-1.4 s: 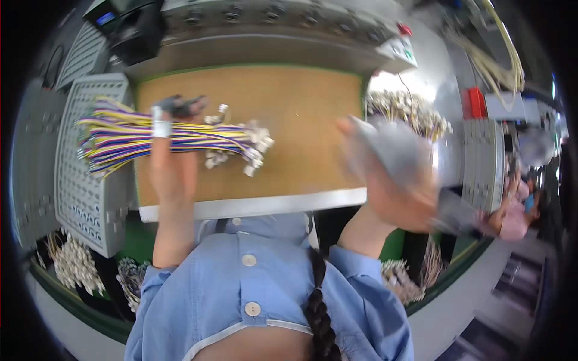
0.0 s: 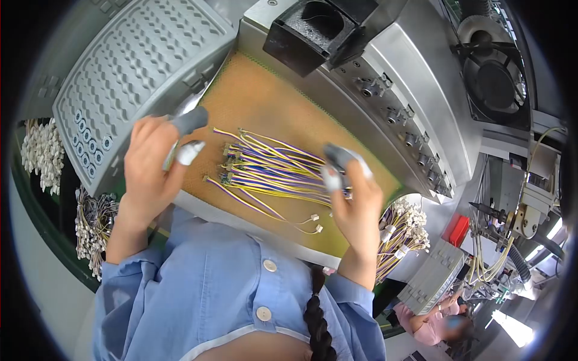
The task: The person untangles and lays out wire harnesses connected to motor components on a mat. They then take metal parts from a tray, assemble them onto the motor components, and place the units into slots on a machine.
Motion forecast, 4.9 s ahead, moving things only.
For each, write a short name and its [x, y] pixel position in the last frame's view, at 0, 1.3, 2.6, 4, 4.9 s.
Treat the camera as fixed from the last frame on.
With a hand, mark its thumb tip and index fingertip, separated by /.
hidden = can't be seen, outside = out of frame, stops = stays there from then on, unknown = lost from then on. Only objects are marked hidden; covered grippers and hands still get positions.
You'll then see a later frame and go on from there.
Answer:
bundle of yellow and purple wire harnesses: [278, 174] [282, 191] stops
wire harness with circuit board: hidden [312, 145] [336, 216] [346, 128] [333, 124]
wire harness with circuit board: hidden hidden hidden [288, 122] [289, 136]
small round metal motor: hidden hidden [330, 196] [364, 97] [369, 85]
left hand: [190, 149]/[195, 119] [220, 163]/[237, 142] [304, 188]/[329, 177] [250, 156]/[259, 143] [73, 136]/[73, 118]
right hand: [329, 174]/[337, 150] [334, 149]/[324, 128] [338, 200]/[333, 198] [375, 103]/[342, 94] [320, 157]/[318, 139]

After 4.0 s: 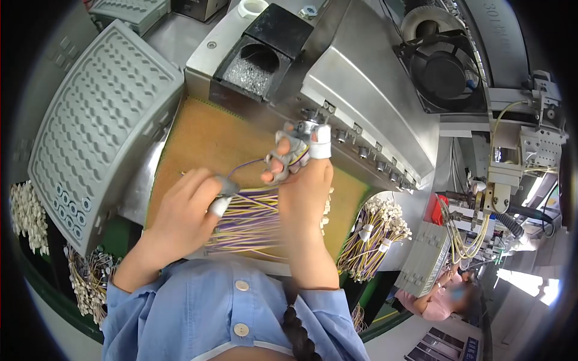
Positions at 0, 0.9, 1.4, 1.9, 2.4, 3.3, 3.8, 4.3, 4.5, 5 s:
wire harness with circuit board: [299, 157] [287, 155] stops
wire harness with circuit board: [244, 164] [248, 180] [278, 199] [286, 236] [291, 201] [329, 160] [315, 166] stops
wire harness with circuit board: hidden hidden hidden hidden hidden [259, 187] [278, 198] [319, 211] [290, 206] [298, 233]
small round metal motor: [309, 128] [313, 115] stops
small round metal motor: hidden hidden [240, 202] [263, 225] [301, 190] [339, 136] stops
small round metal motor: hidden hidden hidden hidden hidden hidden hidden hidden [174, 197] [288, 226]
left hand: [218, 202]/[223, 191] [53, 201]/[49, 182] [233, 215]/[239, 183] [243, 227]/[259, 211] [230, 187]/[239, 172] [214, 195]/[220, 188] [127, 198]/[119, 175] [60, 203]/[46, 183] [164, 211]/[152, 173] [270, 232]/[284, 211]
right hand: [320, 132]/[289, 128] [277, 196]/[273, 179] [257, 216]/[265, 209] [273, 238]/[276, 234] [302, 207]/[290, 194] [354, 145]/[326, 136] [274, 214]/[274, 205] [324, 207]/[317, 199] [281, 219]/[286, 212] [297, 240]/[301, 229]

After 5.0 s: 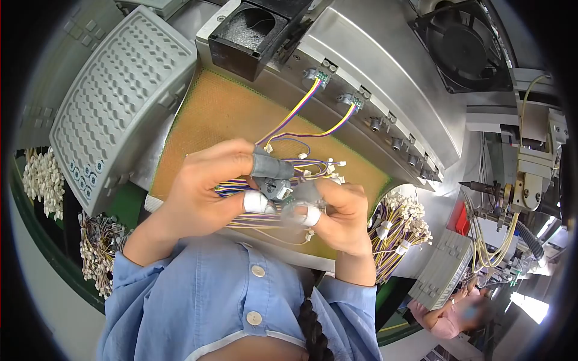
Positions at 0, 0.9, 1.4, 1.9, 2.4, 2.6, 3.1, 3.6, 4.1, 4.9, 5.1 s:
wire harness with circuit board: [296, 208] [322, 216] [351, 162] [345, 159] stops
wire harness with circuit board: hidden hidden hidden [234, 175] [228, 174] [317, 183] [296, 186] [304, 212] [321, 228] [365, 193] [382, 192]
small round metal motor: [275, 188] [312, 195] [373, 131] [377, 123] stops
small round metal motor: hidden hidden hidden hidden hidden hidden [151, 163] [289, 203] [311, 213] [376, 177] [395, 173]
left hand: [258, 196]/[273, 171] [291, 216]/[302, 186] [247, 217]/[264, 207] [172, 160]/[183, 147] [185, 184]/[187, 165] [90, 169]/[87, 155] [155, 170]/[150, 137] [268, 203]/[288, 184] [292, 210]/[308, 196] [210, 159]/[222, 145] [201, 156]/[215, 143]
right hand: [288, 209]/[297, 200] [321, 205]/[310, 191] [384, 137]/[355, 129] [296, 182]/[295, 159] [246, 191]/[242, 176] [310, 175]/[310, 165] [290, 191]/[296, 185] [298, 217]/[304, 212] [323, 222]/[327, 219] [390, 185]/[364, 173] [410, 181]/[385, 165]

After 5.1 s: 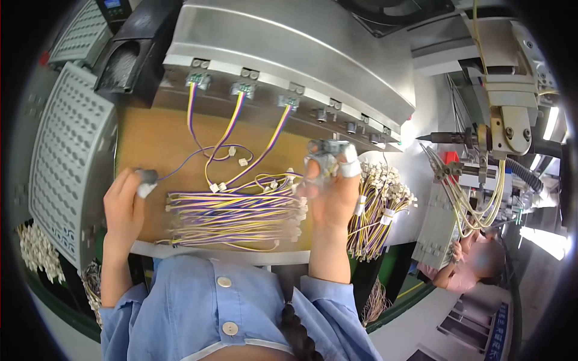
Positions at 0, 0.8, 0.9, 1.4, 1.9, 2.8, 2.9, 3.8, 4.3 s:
wire harness with circuit board: [316, 176] [301, 153] stops
wire harness with circuit board: hidden [172, 185] [159, 186] [113, 228] [139, 208] [200, 246] [207, 249] [263, 209] [332, 159]
wire harness with circuit board: hidden hidden hidden hidden hidden hidden hidden [192, 203] [203, 192]
small round metal motor: [327, 149] [322, 114] stops
small round metal motor: hidden hidden hidden hidden [87, 218] [212, 224] [220, 227] [286, 173] [348, 129]
left hand: [137, 191]/[143, 175] [142, 205]/[142, 197] [142, 208]/[143, 197] [70, 227]/[61, 215] [92, 224]/[79, 199] [198, 230]/[203, 212] [191, 226]/[198, 213] [156, 197]/[155, 185] [159, 195]/[151, 182]
right hand: [349, 153]/[315, 144] [398, 160]/[409, 147] [393, 163]/[400, 152] [157, 213]/[153, 198] [183, 205]/[188, 196] [225, 236]/[233, 230] [228, 231]/[231, 228] [297, 178]/[278, 167] [360, 145]/[341, 131]

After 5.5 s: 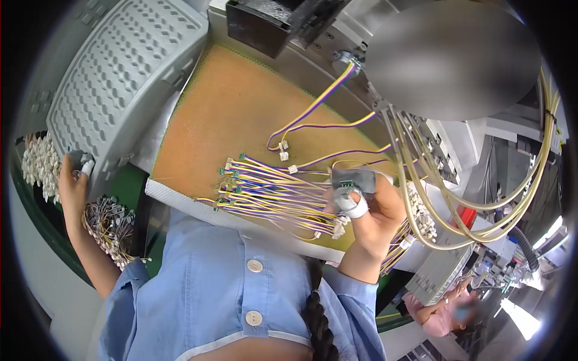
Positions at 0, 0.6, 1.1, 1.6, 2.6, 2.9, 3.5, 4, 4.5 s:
wire harness with circuit board: [341, 195] [317, 214] [330, 237] [336, 228] hidden hidden hidden hidden hidden
wire harness with circuit board: hidden hidden hidden hidden [289, 155] [219, 151] [227, 141] [240, 137] [267, 157]
small round metal motor: [79, 165] [302, 195] [318, 221] [335, 201] hidden hidden hidden hidden hidden
small round metal motor: hidden hidden hidden hidden hidden hidden hidden [76, 132] [227, 120]
left hand: [80, 169]/[74, 152] [285, 204]/[302, 177] [297, 214]/[318, 201] [299, 186]/[315, 173] [229, 137]/[233, 118] [179, 147]/[170, 117] [58, 158]/[58, 142] [76, 139]/[71, 116] [218, 140]/[231, 106]
right hand: [340, 191]/[346, 171] [308, 217]/[319, 210] [329, 229]/[330, 226] [340, 223]/[330, 196] [438, 209]/[430, 198] [236, 169]/[241, 143] [229, 137]/[242, 124] [245, 132]/[257, 124] [249, 151]/[264, 143]

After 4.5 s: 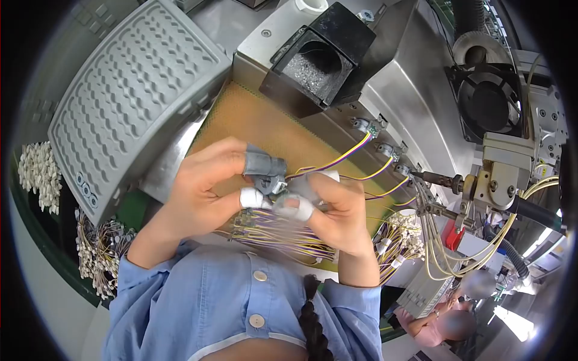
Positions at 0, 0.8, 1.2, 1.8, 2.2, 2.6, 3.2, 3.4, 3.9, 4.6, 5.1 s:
wire harness with circuit board: [289, 203] [313, 227] [306, 197] [328, 215] [340, 187] [341, 156] [321, 165] stops
wire harness with circuit board: hidden hidden hidden hidden hidden [298, 176] [302, 209] [321, 209] [305, 226] [317, 250] [354, 209]
small round metal motor: [270, 184] [302, 219] [315, 184] [348, 183] [363, 167] [359, 125] [365, 127] stops
small round metal motor: hidden hidden hidden hidden hidden hidden hidden hidden [284, 213] [308, 244] [363, 190]
left hand: [257, 197]/[270, 168] [271, 206]/[290, 194] [257, 191]/[267, 171] [268, 194]/[270, 184] [250, 193]/[265, 184] [258, 184]/[271, 171] [124, 174]/[116, 159] [75, 185]/[71, 169] [272, 226]/[283, 196] [280, 236]/[301, 232] [237, 208]/[248, 184]
right hand: [283, 207]/[294, 198] [307, 220]/[301, 218] [297, 208]/[304, 187] [335, 218]/[329, 165] [354, 174]/[341, 159] [376, 135]/[340, 126] [297, 210]/[298, 198] [317, 211]/[320, 199] [295, 229]/[302, 222] [312, 248]/[313, 241] [372, 198]/[340, 187]

